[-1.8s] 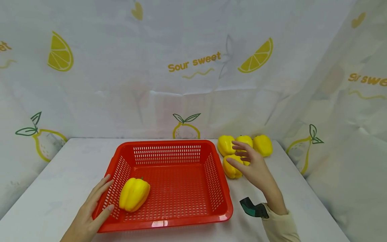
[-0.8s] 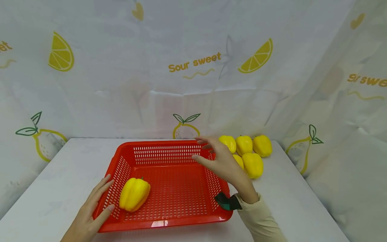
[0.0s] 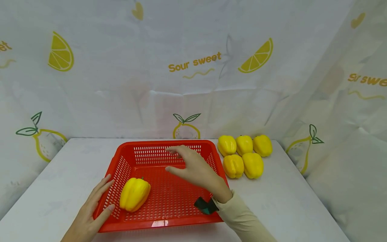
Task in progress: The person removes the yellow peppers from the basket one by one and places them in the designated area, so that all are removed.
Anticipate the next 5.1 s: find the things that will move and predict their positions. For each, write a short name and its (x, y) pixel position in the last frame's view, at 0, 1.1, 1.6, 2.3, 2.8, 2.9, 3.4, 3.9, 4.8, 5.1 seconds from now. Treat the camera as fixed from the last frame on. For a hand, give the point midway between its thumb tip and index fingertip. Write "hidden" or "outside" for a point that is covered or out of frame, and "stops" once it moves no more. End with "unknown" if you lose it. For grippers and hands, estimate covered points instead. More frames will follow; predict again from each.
yellow bell pepper: (135, 194) (135, 194) (135, 194) (135, 194) (135, 195) (135, 195) (137, 196) (143, 189) (145, 187) (146, 187)
right hand: (170, 161) (147, 183) (141, 186) (144, 189) (143, 191) (144, 192) (145, 194) (144, 189) stops

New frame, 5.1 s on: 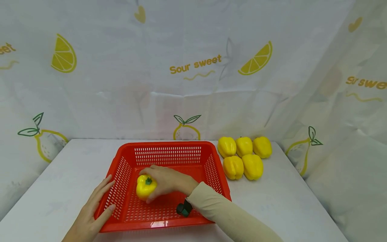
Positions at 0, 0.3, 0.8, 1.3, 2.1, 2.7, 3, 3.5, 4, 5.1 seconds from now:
yellow bell pepper: (146, 188) (147, 187) (145, 181) (146, 176) (159, 165) (170, 159) (176, 157) (189, 153) (202, 151) (229, 151)
right hand: (146, 190) (146, 190) (144, 185) (146, 179) (159, 168) (170, 161) (176, 159) (189, 154) (202, 151) (230, 150)

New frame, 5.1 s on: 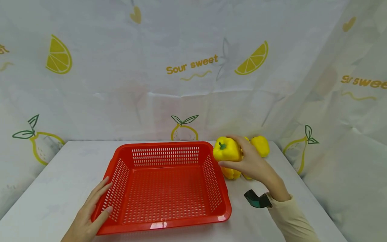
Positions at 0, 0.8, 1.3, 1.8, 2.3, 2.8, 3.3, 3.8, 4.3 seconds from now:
yellow bell pepper: (227, 151) (246, 154) (255, 156) (264, 159) (271, 161) (273, 161) (273, 162) (273, 164) (271, 167)
right hand: (228, 150) (250, 152) (258, 152) (267, 153) (275, 154) (276, 154) (277, 156) (277, 158) (274, 161)

